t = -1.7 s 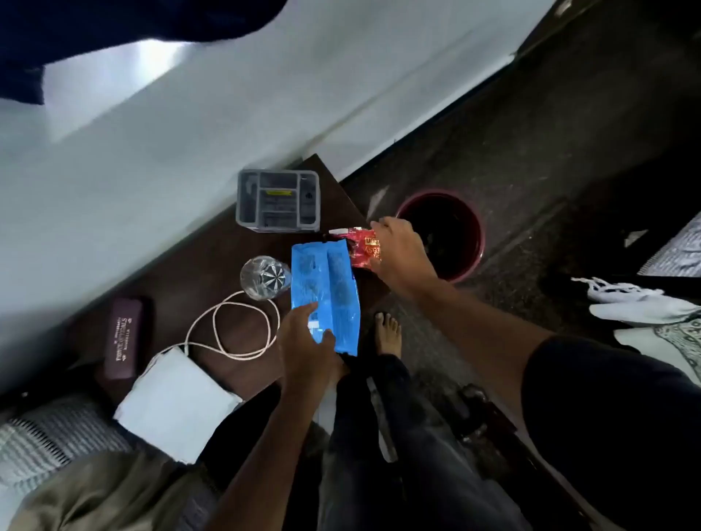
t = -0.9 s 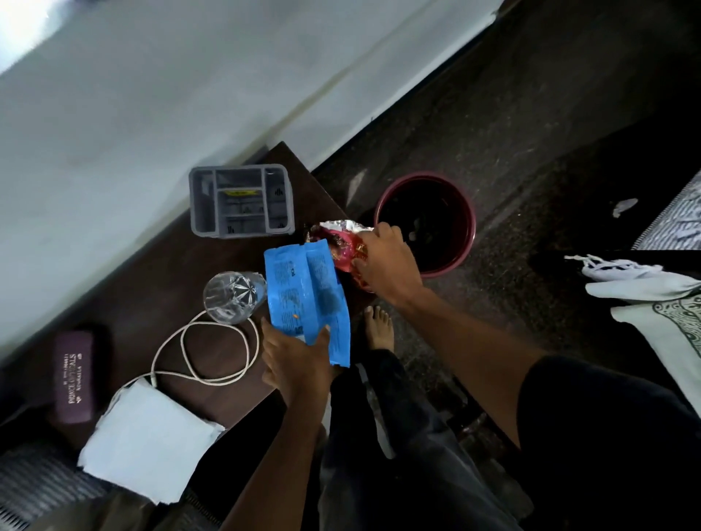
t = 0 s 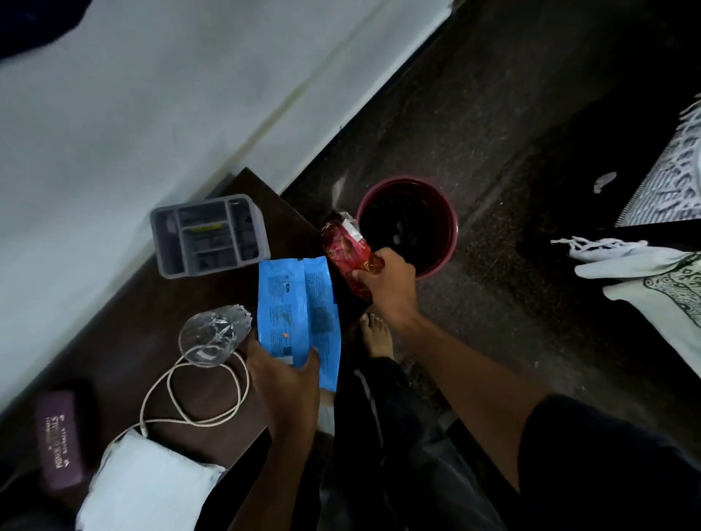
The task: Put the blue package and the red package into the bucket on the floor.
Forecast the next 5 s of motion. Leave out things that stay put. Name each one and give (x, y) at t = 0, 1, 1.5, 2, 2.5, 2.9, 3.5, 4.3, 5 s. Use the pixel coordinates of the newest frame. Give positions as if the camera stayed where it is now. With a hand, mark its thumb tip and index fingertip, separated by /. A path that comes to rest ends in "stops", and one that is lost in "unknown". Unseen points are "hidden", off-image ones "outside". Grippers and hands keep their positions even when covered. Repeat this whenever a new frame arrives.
blue plastic package: (298, 317) (335, 286) (399, 246) (402, 246) (381, 249) (407, 230) (411, 234) (394, 236) (396, 231)
red foil package: (349, 253) (403, 236) (405, 234) (408, 233) (410, 231) hidden hidden hidden hidden
left hand: (315, 349)/(268, 333) (345, 319)/(312, 287) (404, 271)/(361, 235) (410, 268)/(366, 231) (394, 266)/(347, 235) (421, 231)/(363, 210) (402, 236)/(383, 213) (398, 251)/(408, 234) (403, 250)/(410, 233)
right hand: (352, 274)/(365, 268) (414, 237)/(422, 230) unknown

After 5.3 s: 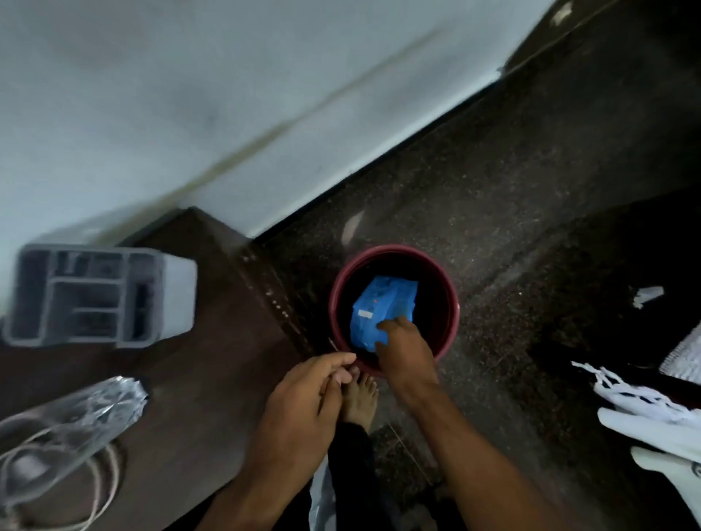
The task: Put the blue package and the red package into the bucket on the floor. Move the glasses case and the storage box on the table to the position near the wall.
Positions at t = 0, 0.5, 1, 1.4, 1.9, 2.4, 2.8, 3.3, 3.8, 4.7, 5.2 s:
left hand: (337, 377)/(359, 355) (179, 499)/(183, 474) outside outside outside outside outside outside outside outside outside
right hand: (380, 343)/(381, 321) (227, 329)/(215, 307) outside outside outside outside outside outside outside outside (132, 301)/(128, 306)

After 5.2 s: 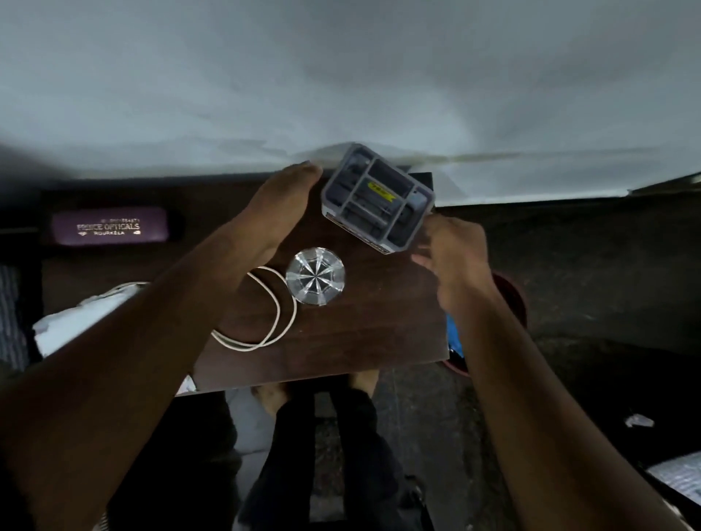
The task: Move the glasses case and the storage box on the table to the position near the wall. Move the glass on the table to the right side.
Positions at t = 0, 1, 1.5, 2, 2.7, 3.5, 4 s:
grey compartment storage box: (377, 198) (256, 196) (215, 199) (229, 204) stops
clear drinking glass: (315, 276) (315, 276) (315, 276) (315, 276) (315, 276) (330, 264) (385, 194)
left hand: (317, 166)/(321, 168) (164, 174)/(222, 193) (116, 182)/(179, 182) (138, 186)/(196, 188) (261, 301)/(269, 274) (305, 301)/(307, 255) (360, 226)/(371, 211)
right hand: (423, 220)/(415, 222) (296, 198)/(303, 226) (250, 193)/(254, 203) (260, 199)/(258, 198) (349, 244)/(332, 223) (313, 289)/(342, 236) (371, 219)/(387, 175)

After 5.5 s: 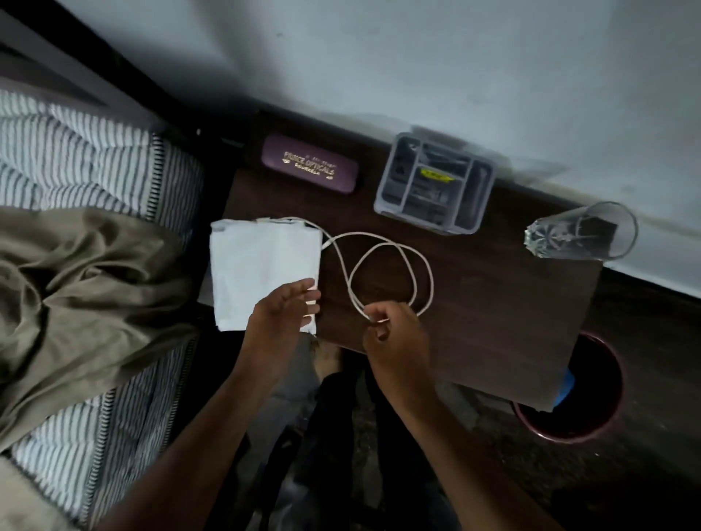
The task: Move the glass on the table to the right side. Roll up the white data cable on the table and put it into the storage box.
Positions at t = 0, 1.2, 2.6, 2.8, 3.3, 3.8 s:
white data cable: (383, 272) (367, 280) (452, 290) (462, 276) (460, 260) (482, 234)
left hand: (302, 304)/(314, 286) (350, 268)/(346, 226) (470, 227)/(484, 237) (474, 229)/(482, 261) (455, 198)/(465, 232) (432, 158)/(443, 191)
right hand: (378, 333)/(367, 312) (395, 266)/(392, 256) (471, 285)/(463, 283) (487, 258)/(497, 246) (501, 256)/(491, 279) (553, 203)/(548, 222)

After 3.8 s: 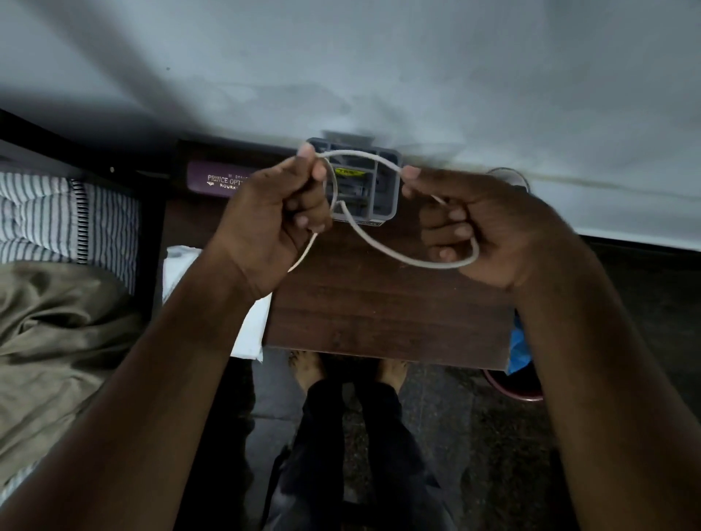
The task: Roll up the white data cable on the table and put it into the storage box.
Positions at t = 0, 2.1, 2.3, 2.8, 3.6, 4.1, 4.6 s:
white data cable: (367, 214) (337, 241) (351, 190) (363, 221) (362, 209) (353, 191) (347, 227)
left hand: (310, 155)/(319, 182) (366, 211)/(361, 202) (393, 243)/(379, 282) (366, 223)/(373, 245) (333, 165)/(354, 170) (314, 170)/(342, 200) (279, 115)/(317, 100)
right hand: (410, 174)/(413, 191) (341, 237)/(344, 200) (373, 161)/(399, 167) (422, 180)/(412, 187) (415, 202)/(408, 217) (399, 178)/(395, 173) (340, 338)/(337, 339)

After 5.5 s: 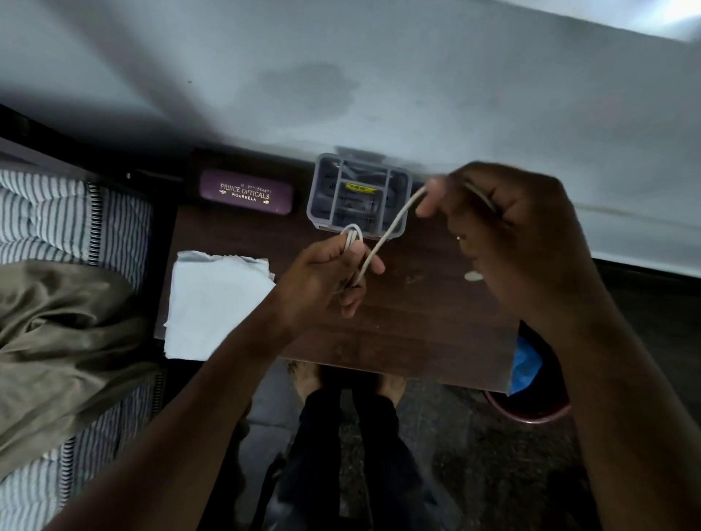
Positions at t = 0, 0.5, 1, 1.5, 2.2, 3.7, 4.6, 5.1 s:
white data cable: (364, 247) (355, 216) (323, 217) (347, 231) (369, 252) (315, 172) (323, 177) (329, 178)
left hand: (360, 244)/(376, 272) (333, 198)/(346, 225) (314, 176)/(332, 161) (355, 217)/(372, 253) (354, 203)/(363, 246) (309, 181)/(298, 171) (325, 190)/(321, 186) (318, 213)/(317, 188)
right hand: (436, 176)/(424, 212) (422, 156)/(404, 178) (349, 280)/(349, 262) (364, 261)/(365, 244) (390, 225)/(368, 220) (322, 154)/(318, 143) (339, 161)/(326, 148) (340, 168)/(323, 151)

